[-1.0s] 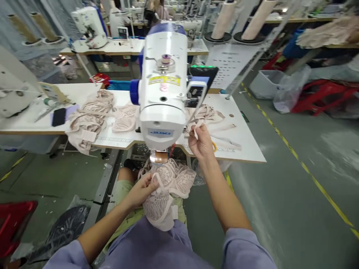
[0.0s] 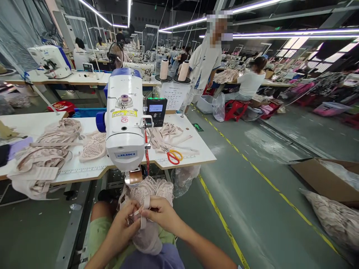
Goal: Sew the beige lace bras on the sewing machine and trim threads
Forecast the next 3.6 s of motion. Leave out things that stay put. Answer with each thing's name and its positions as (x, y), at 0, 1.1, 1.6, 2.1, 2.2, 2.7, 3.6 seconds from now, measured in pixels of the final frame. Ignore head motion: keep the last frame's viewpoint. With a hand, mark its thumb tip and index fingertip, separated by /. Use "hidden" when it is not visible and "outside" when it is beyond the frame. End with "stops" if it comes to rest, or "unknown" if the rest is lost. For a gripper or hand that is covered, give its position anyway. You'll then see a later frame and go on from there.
beige lace bra: (146, 230) (140, 205) (140, 202) (138, 200) (139, 199) (139, 199) (139, 192)
beige bra strap: (145, 209) (140, 181) (142, 180) (142, 179) (143, 179) (142, 179) hidden
left hand: (143, 216)/(136, 222) (136, 188)/(141, 183) (136, 183)/(141, 180) (135, 181)/(140, 178) (135, 181)/(140, 178) (136, 181)/(140, 178) (130, 186)/(135, 183)
right hand: (141, 212)/(138, 213) (139, 165)/(139, 162) (141, 166)/(140, 165) (141, 164)/(141, 165) (140, 164)/(142, 167) (139, 165)/(143, 168) (137, 163)/(139, 165)

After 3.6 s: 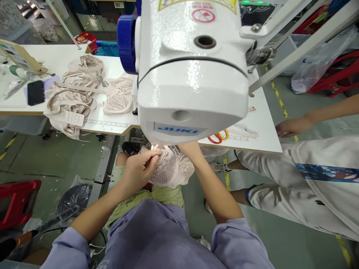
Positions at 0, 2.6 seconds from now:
left hand: (156, 157)/(161, 154) (150, 150)/(153, 148)
right hand: (168, 130)/(169, 133) (176, 148)/(176, 145)

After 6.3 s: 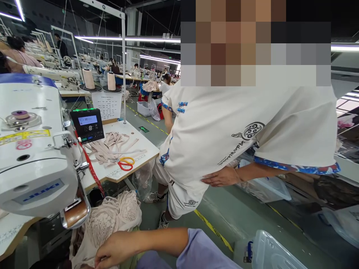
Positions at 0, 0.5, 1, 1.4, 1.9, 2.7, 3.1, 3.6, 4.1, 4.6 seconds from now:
beige lace bra: (90, 253) (85, 258) outside outside outside outside outside (65, 265) (72, 260) (77, 259)
beige bra strap: hidden hidden (69, 258) outside hidden hidden hidden hidden hidden hidden
right hand: outside outside/(101, 267) (73, 260)/(78, 259) outside/(88, 268) outside (89, 260)/(91, 265) (89, 266)/outside (87, 253)/(85, 256) (92, 248)/(89, 251) (102, 252)/(101, 254)

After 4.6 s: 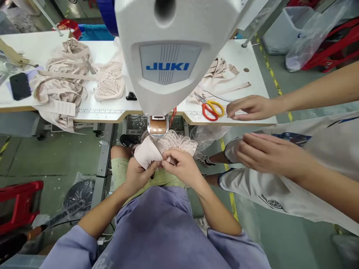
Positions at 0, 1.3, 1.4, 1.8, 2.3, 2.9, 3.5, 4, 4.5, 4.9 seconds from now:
beige lace bra: (148, 152) (151, 150) (151, 150) (154, 151) (156, 151) (156, 152) (145, 138) (147, 132) stops
left hand: (159, 162)/(158, 165) (161, 158)/(158, 163) (163, 160)/(161, 162) (164, 162)/(160, 167) (164, 161)/(158, 165) (166, 153)/(164, 154) (141, 162)/(138, 126) (147, 144)/(155, 133) (154, 144)/(159, 128) (155, 144)/(160, 128)
right hand: (164, 163)/(164, 164) (170, 161)/(171, 157) (169, 161)/(172, 159) (168, 163)/(172, 161) (164, 161)/(165, 164) (168, 156)/(166, 156) (162, 134)/(163, 138) (163, 128)/(168, 135) (163, 126)/(161, 127) (166, 130)/(160, 127)

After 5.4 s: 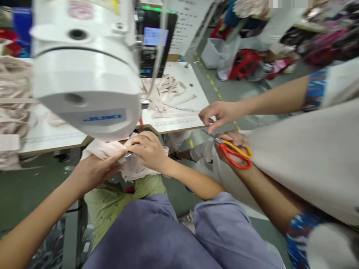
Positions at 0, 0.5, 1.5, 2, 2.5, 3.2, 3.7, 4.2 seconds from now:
beige lace bra: (115, 153) (122, 153) (120, 155) (120, 154) (120, 154) (120, 155) (135, 171) (141, 174)
beige bra strap: hidden hidden hidden hidden hidden hidden (147, 155) (144, 165)
left hand: (120, 163)/(128, 150) (125, 166)/(130, 151) (128, 161)/(127, 146) (128, 161)/(127, 146) (130, 160)/(127, 144) (130, 161)/(118, 142) (156, 193)/(142, 170) (136, 186)/(142, 176)
right hand: (136, 148)/(129, 149) (140, 147)/(133, 146) (130, 127)/(127, 122) (127, 127)/(128, 123) (132, 126)/(131, 121) (138, 141)/(138, 137) (144, 166)/(141, 164) (145, 175)/(146, 180)

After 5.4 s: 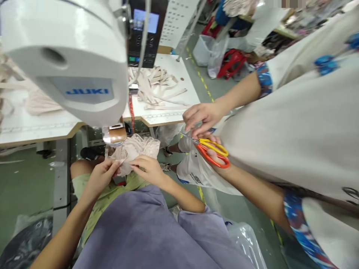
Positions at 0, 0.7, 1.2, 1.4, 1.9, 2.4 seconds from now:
beige lace bra: (122, 163) (121, 158) (117, 157) stops
right hand: (133, 167)/(128, 166) (233, 158)/(222, 146) (218, 149)/(211, 145) (214, 152)/(207, 150) (214, 154)/(202, 148) (217, 155)/(202, 147)

